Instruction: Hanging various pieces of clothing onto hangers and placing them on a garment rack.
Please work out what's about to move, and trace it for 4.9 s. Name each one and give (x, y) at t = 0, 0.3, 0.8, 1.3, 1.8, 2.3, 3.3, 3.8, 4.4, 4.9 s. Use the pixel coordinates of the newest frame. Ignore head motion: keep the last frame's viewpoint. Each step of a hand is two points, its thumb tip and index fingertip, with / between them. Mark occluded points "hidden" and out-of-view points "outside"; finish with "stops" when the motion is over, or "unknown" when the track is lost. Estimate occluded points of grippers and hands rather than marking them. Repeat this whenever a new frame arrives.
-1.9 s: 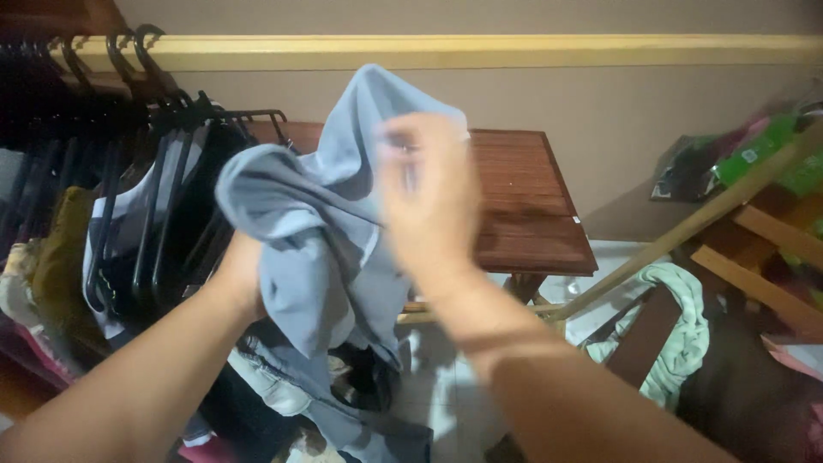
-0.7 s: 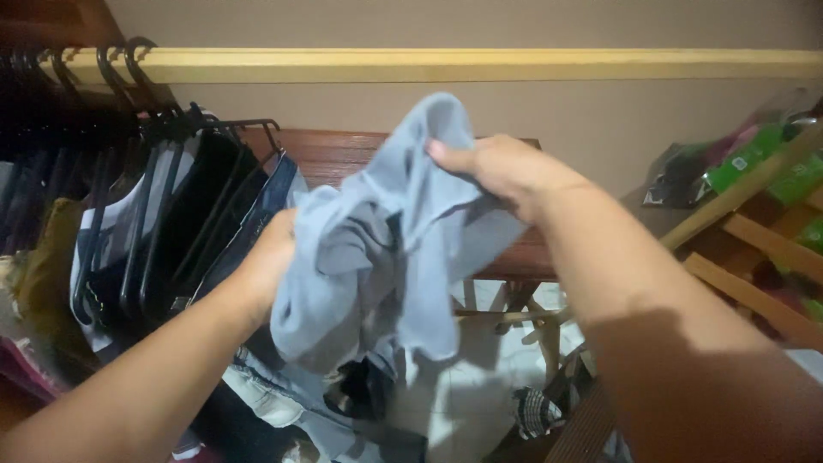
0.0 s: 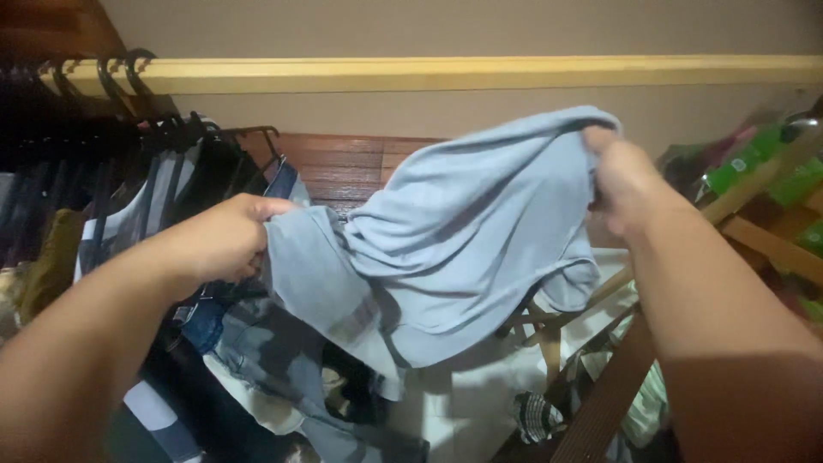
light blue shirt with navy collar: (444, 238) (446, 236) (411, 250) (417, 243) (420, 255) (443, 265) (392, 270) (460, 306) (462, 291) (417, 294)
left hand: (300, 227)/(313, 235) (310, 241)/(339, 216) (324, 264)/(360, 225) (330, 263)/(363, 226) (332, 270)/(364, 231) (306, 265)/(329, 222) (227, 153)/(258, 161) (392, 265)/(371, 255) (432, 232)/(421, 190) (361, 212)/(384, 194)
right hand: (582, 135)/(546, 147) (570, 110)/(515, 128) (479, 137)/(459, 106) (443, 143)/(507, 124) (490, 169)/(538, 134) (491, 165)/(478, 187) (523, 199)/(516, 219) (580, 219)/(576, 227) (552, 205)/(529, 217) (505, 142)/(479, 164)

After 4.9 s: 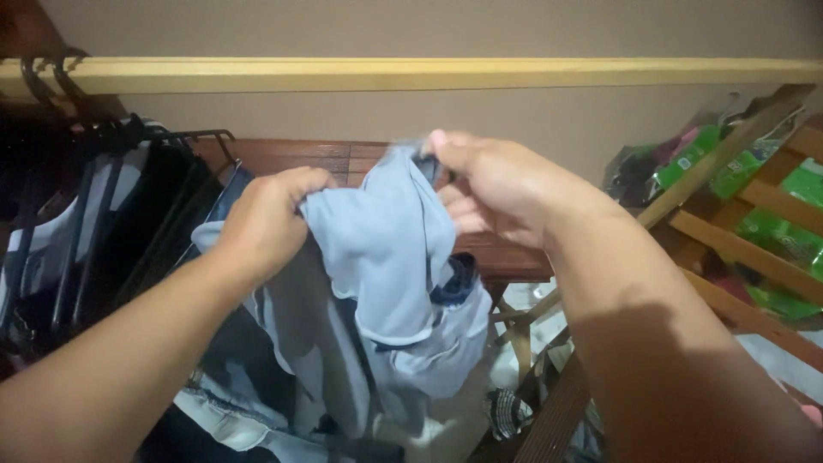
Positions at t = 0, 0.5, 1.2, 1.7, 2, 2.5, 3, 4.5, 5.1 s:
light blue shirt with navy collar: (373, 289) (369, 262) (363, 270) (396, 242) (394, 249) (387, 267) (389, 266) (296, 271) (324, 244)
black plastic hanger: hidden (373, 178) (366, 145) (448, 77) (425, 88) (419, 88) (402, 83) (293, 75) (369, 42)
left hand: (314, 209)/(336, 190) (259, 194)/(292, 187) (282, 167)/(303, 160) (221, 217)/(244, 163) (244, 140)/(292, 151) (256, 152)/(256, 115) (258, 136)/(256, 138) (176, 113)/(171, 94) (136, 68)/(161, 91)
right hand: (452, 135)/(431, 159) (439, 237)/(453, 241) (428, 162)/(436, 165) (510, 109)/(509, 132) (501, 116)/(498, 133) (494, 117)/(489, 137) (484, 106)/(483, 122) (454, 147)/(462, 131) (423, 64)/(425, 88)

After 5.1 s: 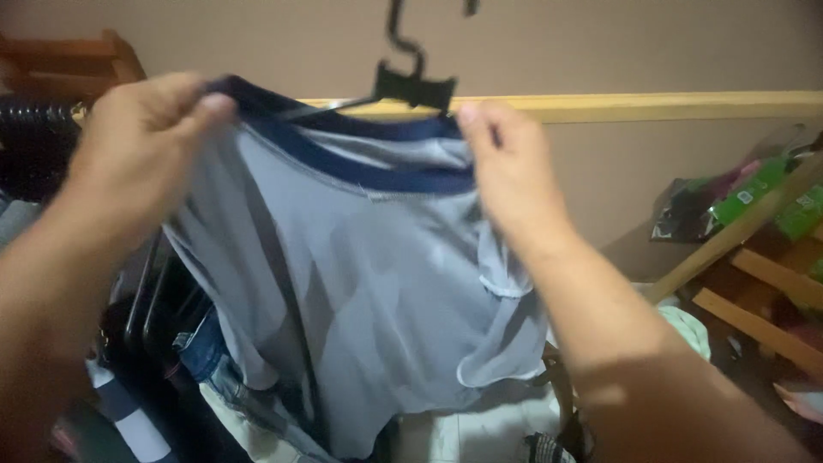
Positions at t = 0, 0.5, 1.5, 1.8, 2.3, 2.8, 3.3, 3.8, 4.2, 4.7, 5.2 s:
light blue shirt with navy collar: (366, 270) (377, 279) (352, 287) (353, 291) (354, 283) (383, 298) (340, 299) (314, 288) (308, 320) (324, 334) (298, 332)
black plastic hanger: (415, 90) (422, 94) (332, 91) (316, 86) (347, 72) (344, 129) (307, 106) (326, 123) (327, 141) (313, 142) (296, 145)
left hand: (220, 116)/(236, 134) (265, 157)/(251, 145) (235, 118)/(253, 117) (225, 136)/(228, 138) (230, 190)/(222, 156) (249, 230)/(238, 177) (211, 166)/(217, 179) (237, 183)/(242, 194) (291, 224)/(306, 221) (309, 194)/(295, 155) (284, 170)/(303, 175)
right hand: (463, 108)/(465, 129) (498, 90)/(519, 111) (472, 169)/(461, 151) (506, 157)/(498, 157) (493, 135)/(494, 157) (490, 160)/(489, 171) (512, 233)/(512, 225) (403, 189)/(429, 158) (271, 189)/(310, 159) (297, 158)/(326, 152) (270, 159)/(291, 154)

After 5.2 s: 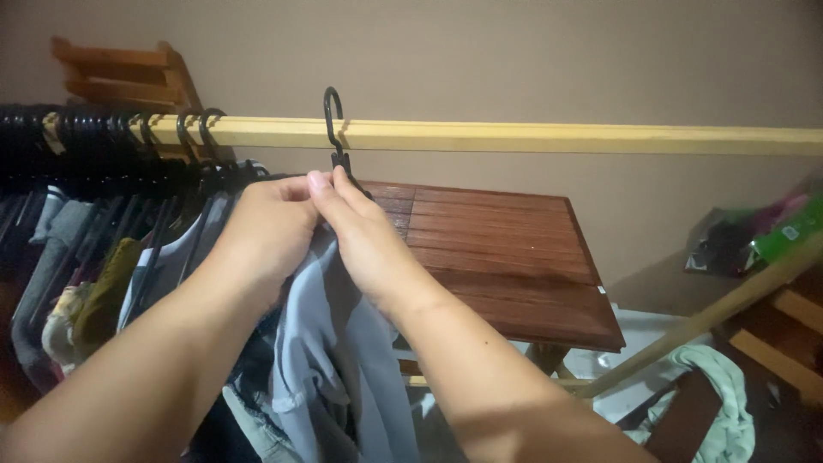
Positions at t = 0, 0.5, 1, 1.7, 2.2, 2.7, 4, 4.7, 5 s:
light blue shirt with navy collar: (334, 347) (325, 345) (369, 371) (351, 324) (351, 304) (361, 292) (312, 263) stops
black plastic hanger: (341, 163) (334, 176) (348, 196) (295, 194) (265, 182) (258, 187) (355, 164) stops
left hand: (328, 187)/(344, 191) (330, 204)/(345, 199) (329, 251)/(339, 214) (226, 269)/(244, 187) (270, 255)/(250, 196) (290, 227)/(264, 158) (489, 310)/(511, 299) (628, 359)/(635, 356) (651, 370)/(644, 346)
right hand: (318, 178)/(334, 171) (312, 194)/(308, 193) (323, 234)/(366, 204) (307, 289)/(295, 247) (281, 286)/(272, 249) (254, 288)/(310, 243) (577, 286)/(550, 280) (664, 371)/(648, 365) (650, 368)/(644, 374)

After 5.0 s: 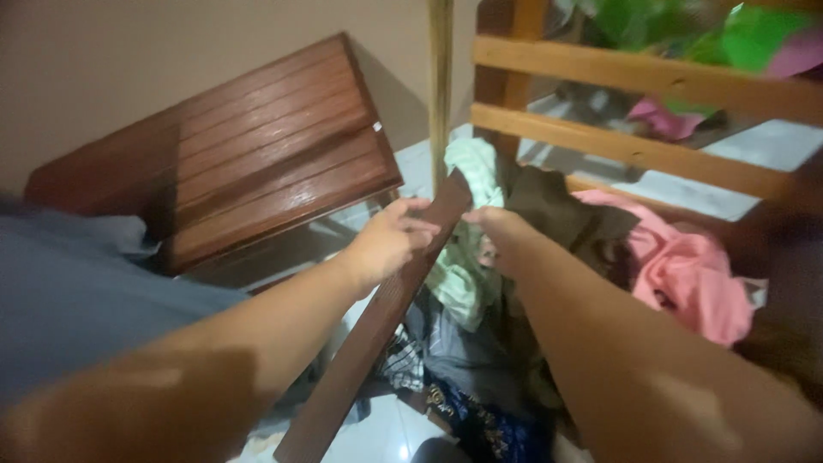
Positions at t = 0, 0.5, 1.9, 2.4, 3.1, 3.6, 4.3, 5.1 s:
mint green striped garment: (469, 244) (466, 236) (298, 174) outside hidden outside outside hidden
left hand: (427, 239)/(430, 207) (428, 233)/(433, 216) (261, 86)/(319, 81) outside/(36, 143) outside outside outside outside
right hand: (467, 214)/(473, 219) (456, 255)/(487, 222) (473, 125)/(410, 111) (267, 183)/(201, 211) outside outside outside outside

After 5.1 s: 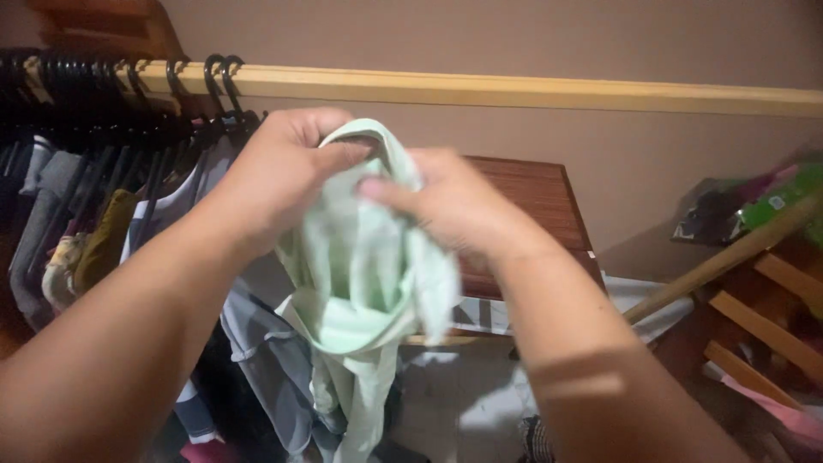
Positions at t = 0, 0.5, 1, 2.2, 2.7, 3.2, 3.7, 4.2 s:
mint green striped garment: (366, 270) (395, 273) (333, 257) (273, 265) (307, 250) (313, 236) (313, 241) (311, 294)
black plastic hanger: hidden hidden hidden hidden hidden (28, 130) (34, 125) outside
left hand: (364, 151)/(375, 159) (332, 164)/(354, 175) (276, 145)/(276, 147) (54, 210)/(68, 163) (82, 225)/(81, 194) (42, 191)/(18, 149) (35, 179)/(28, 169) outside
right hand: (366, 191)/(356, 187) (410, 172)/(391, 135) (329, 122)/(316, 121) (187, 170)/(194, 155) (196, 191)/(203, 173) (205, 210)/(213, 178) (197, 208)/(207, 188) (199, 197)/(210, 179)

